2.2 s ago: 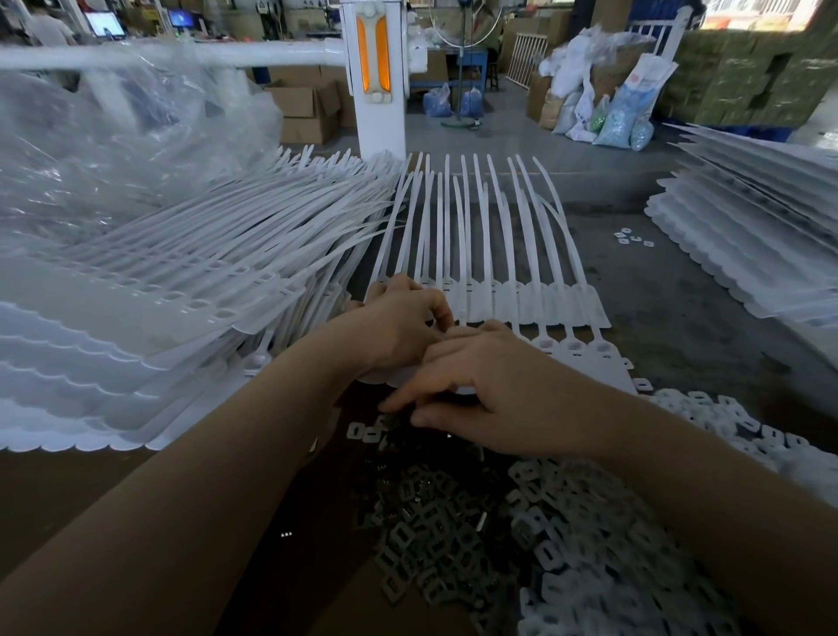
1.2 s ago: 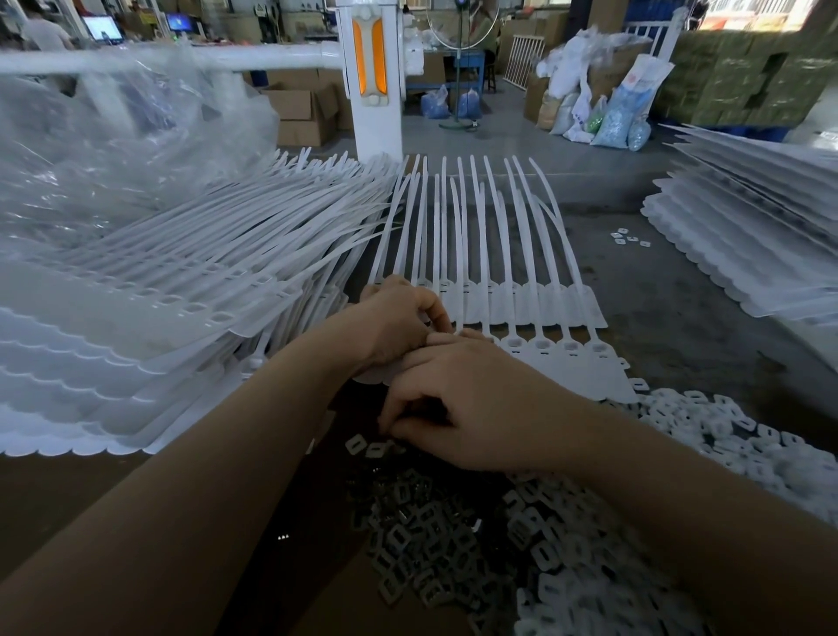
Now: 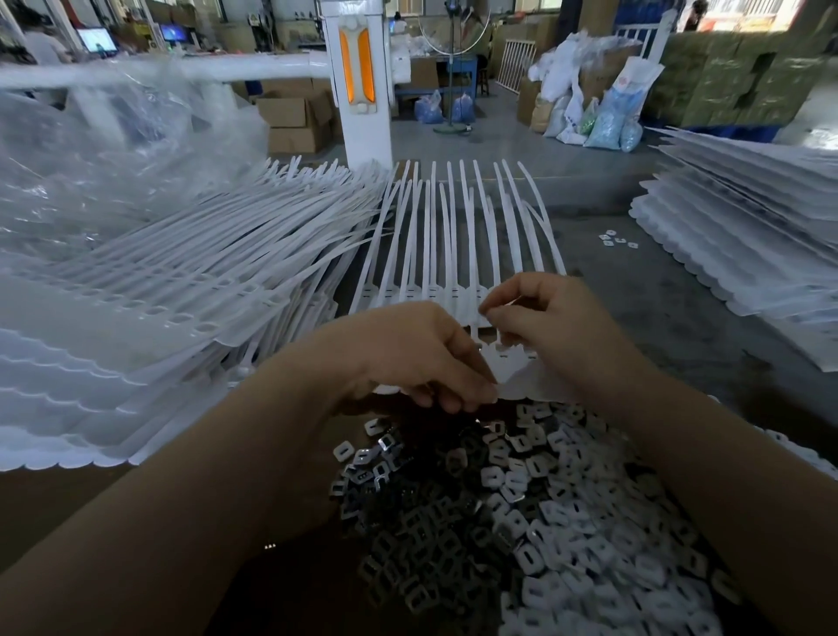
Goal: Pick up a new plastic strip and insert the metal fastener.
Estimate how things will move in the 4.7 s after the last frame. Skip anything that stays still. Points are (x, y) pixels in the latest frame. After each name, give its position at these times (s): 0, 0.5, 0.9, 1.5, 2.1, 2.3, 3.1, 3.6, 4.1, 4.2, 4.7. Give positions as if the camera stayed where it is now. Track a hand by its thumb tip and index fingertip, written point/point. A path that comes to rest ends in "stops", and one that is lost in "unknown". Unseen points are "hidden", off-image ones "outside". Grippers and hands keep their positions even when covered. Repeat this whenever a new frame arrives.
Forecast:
white plastic seal strip sheet: (474, 321) (474, 321) (474, 321) (474, 321) (474, 321) (474, 321) (462, 348) stops
small metal fastener: hidden hidden hidden hidden hidden hidden (443, 329) (445, 332) (451, 340) (452, 340) (450, 350)
small white plastic insert: hidden hidden (441, 374) (435, 372) (423, 421) (419, 438) stops
left hand: (499, 390)/(498, 393) (449, 366)/(453, 370) (463, 368)/(474, 383) (455, 361)/(469, 374) (462, 384)/(481, 394) (442, 354)/(448, 358) (447, 332)/(443, 336) (451, 335)/(444, 335) (455, 338)/(449, 333) (457, 336)/(451, 333) (456, 334)/(459, 338)
right hand: (488, 311)/(481, 309) (453, 377)/(449, 356) (458, 347)/(462, 351) (456, 350)/(456, 346) (480, 313)/(476, 309) (483, 310)/(472, 307) (475, 315)/(470, 316) (467, 325)/(465, 323) stops

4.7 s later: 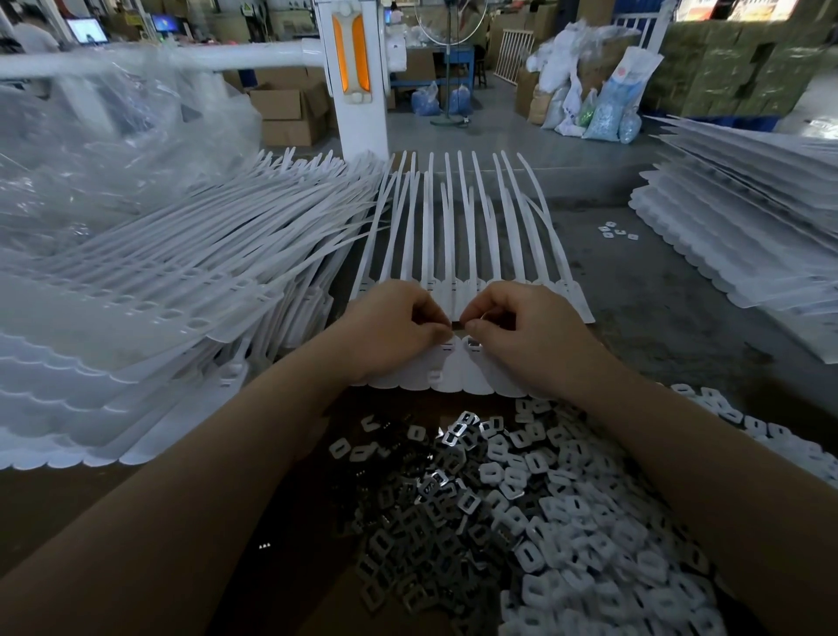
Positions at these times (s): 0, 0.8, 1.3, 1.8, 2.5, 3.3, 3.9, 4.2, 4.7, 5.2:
white plastic seal strip sheet: (460, 346) (460, 346) (459, 346) (448, 314) (472, 317) (457, 350) (458, 349) (473, 327) (465, 346) (467, 345)
small metal fastener: hidden hidden hidden hidden hidden (465, 341) (462, 339) (488, 324) (469, 338) (474, 345)
left hand: (454, 327)/(457, 331) (450, 324)/(450, 335) (457, 336)/(441, 321) (456, 334)/(443, 322) (452, 330)/(438, 323) (458, 335)/(440, 323) (460, 335)/(440, 324) (473, 339)/(443, 331) (474, 364)/(442, 333) (473, 364)/(443, 331)
right hand: (465, 320)/(460, 321) (466, 319)/(461, 316) (464, 321)/(460, 318) (440, 356)/(435, 355) (412, 430)/(400, 419) (474, 341)/(459, 341) (463, 344)/(464, 339) (490, 312)/(481, 313) (470, 326)/(461, 328) (468, 330)/(472, 332)

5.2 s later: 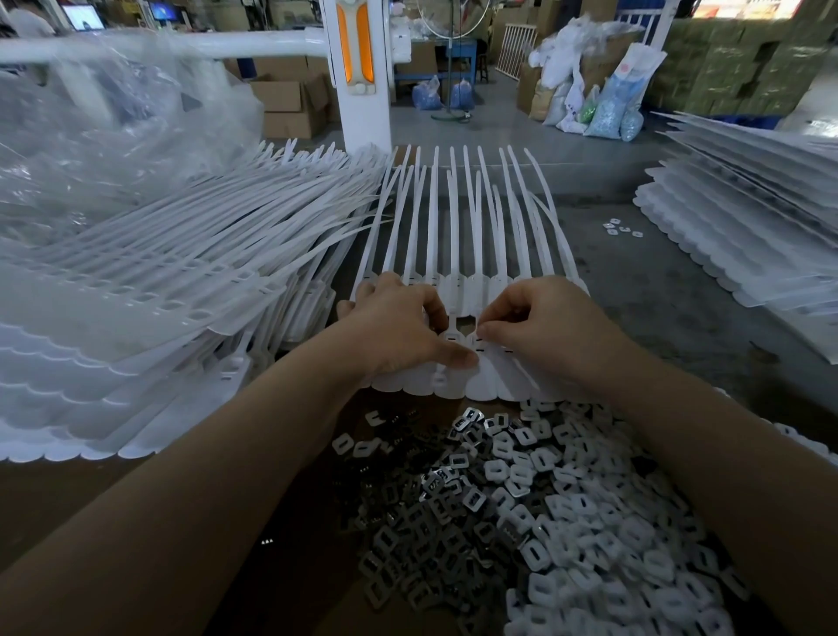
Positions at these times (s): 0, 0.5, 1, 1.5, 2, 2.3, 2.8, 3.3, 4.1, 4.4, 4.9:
white plastic seal strip sheet: (471, 341) (473, 339) (490, 343) (481, 310) (483, 306) (477, 332) (469, 339) (469, 339) (484, 338) stops
small metal fastener: hidden hidden hidden hidden hidden (503, 315) (477, 305) (478, 304) (499, 339) stops
left hand: (477, 360)/(447, 327) (479, 357)/(455, 316) (490, 351)/(486, 338) (470, 347)/(478, 343) (466, 353)/(475, 341) (471, 336)/(464, 330) (472, 293)/(484, 318) (476, 303)/(478, 320) (504, 368)/(486, 323) (503, 377)/(487, 322) (502, 375)/(488, 323)
right hand: (473, 326)/(477, 327) (476, 326)/(480, 321) (491, 305)/(488, 306) (423, 455)/(401, 434) (423, 429)/(421, 428) (505, 308)/(504, 310) (483, 309)/(483, 306) (478, 308)/(482, 298) (495, 331)/(505, 337) (488, 333)/(497, 339) (493, 332)/(491, 334)

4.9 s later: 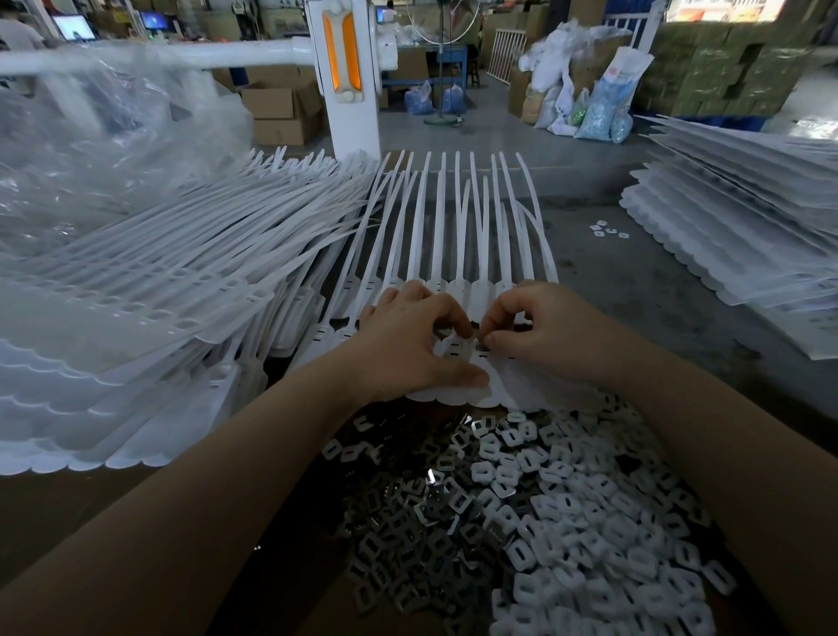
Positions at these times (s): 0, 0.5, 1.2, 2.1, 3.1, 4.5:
white plastic seal strip sheet: (469, 346) (483, 310) (459, 312) (457, 320) (468, 357) (468, 348)
left hand: (489, 379)/(475, 327) (501, 377)/(499, 358) (528, 442)/(526, 423) (538, 457)/(532, 436) (469, 314)/(468, 321) (491, 380)/(468, 328)
right hand: (480, 336)/(478, 338) (492, 318)/(487, 320) (493, 315)/(488, 318) (493, 314)/(487, 317) (480, 309)/(480, 316) (476, 333)/(496, 344)

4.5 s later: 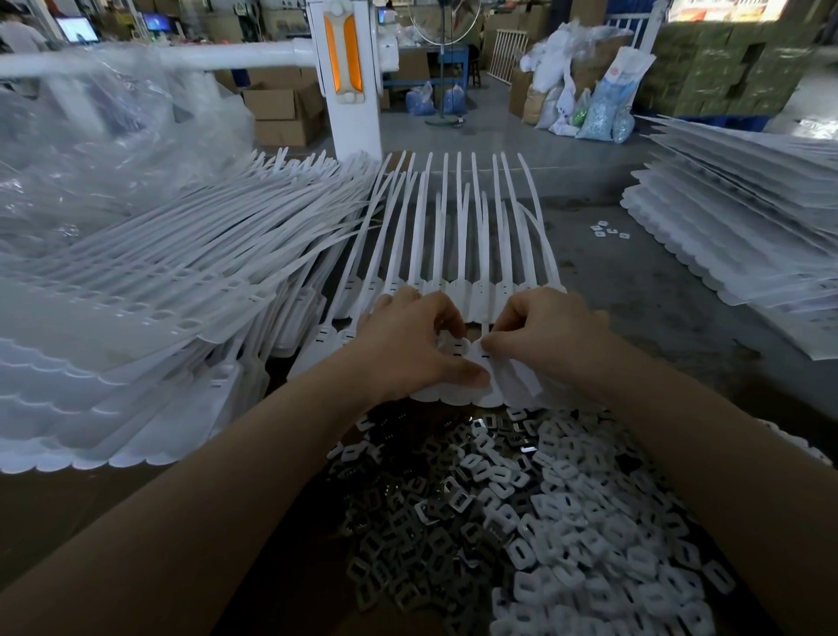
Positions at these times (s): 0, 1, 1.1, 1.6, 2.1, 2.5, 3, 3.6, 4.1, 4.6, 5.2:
white plastic seal strip sheet: (469, 346) (454, 293) (461, 305) (461, 300) (463, 300) (473, 347) (473, 347) (483, 367) stops
small metal fastener: hidden hidden hidden (421, 452) (494, 317) (489, 308) (486, 311) (515, 334) (518, 336) (522, 336) (527, 343)
left hand: (492, 378)/(469, 327) (475, 362)/(477, 352) (463, 367)/(477, 347) (460, 360)/(480, 341) (494, 350)/(497, 335) (479, 312)/(490, 310) (484, 305)/(481, 317) (517, 325)/(512, 331) (520, 325)/(514, 336) (526, 325)/(520, 333) (536, 333)/(523, 338)
right hand: (477, 332)/(497, 343) (450, 355)/(453, 360) (431, 420)/(424, 420) (421, 444)/(409, 436) (490, 318)/(492, 313) (494, 306)/(489, 304) (493, 299)/(487, 296) (530, 284)/(513, 273) (530, 282)/(515, 271) (536, 279)/(521, 265) (537, 279)/(522, 266)

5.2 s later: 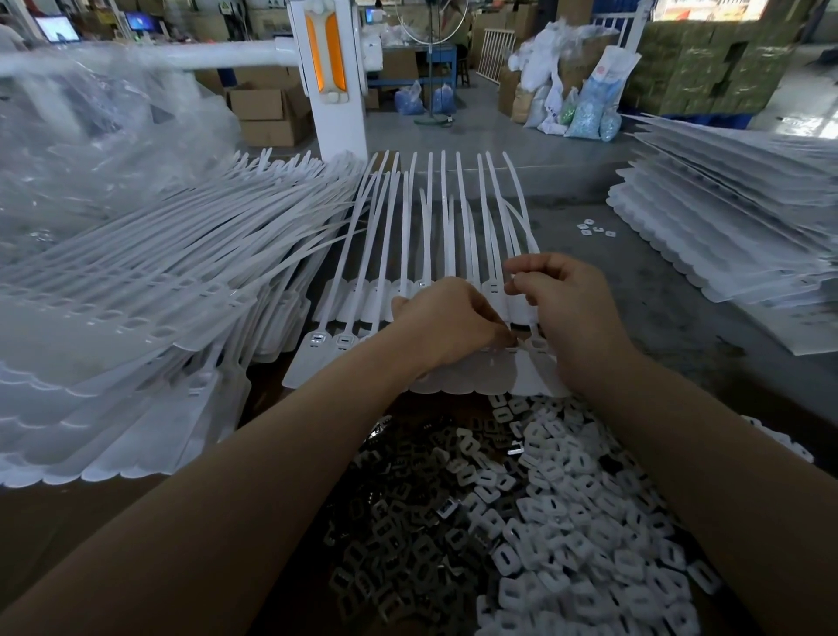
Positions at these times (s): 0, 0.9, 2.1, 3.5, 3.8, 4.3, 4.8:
white plastic seal strip sheet: (463, 370) (471, 370) (458, 346) stops
small white plastic insert: hidden hidden hidden (459, 329) (464, 363) (472, 420) (472, 420)
left hand: (521, 333)/(508, 339) (492, 338)/(517, 334) (494, 447)/(494, 430) (461, 327)/(454, 342) (456, 329)/(451, 342) (445, 316)/(453, 328) (455, 309)/(460, 329)
right hand: (522, 279)/(507, 266) (524, 279)/(509, 263) (530, 278)/(513, 263) (473, 320)/(467, 308) (460, 336)/(452, 317) (464, 335)/(460, 320) (459, 309)/(460, 313)

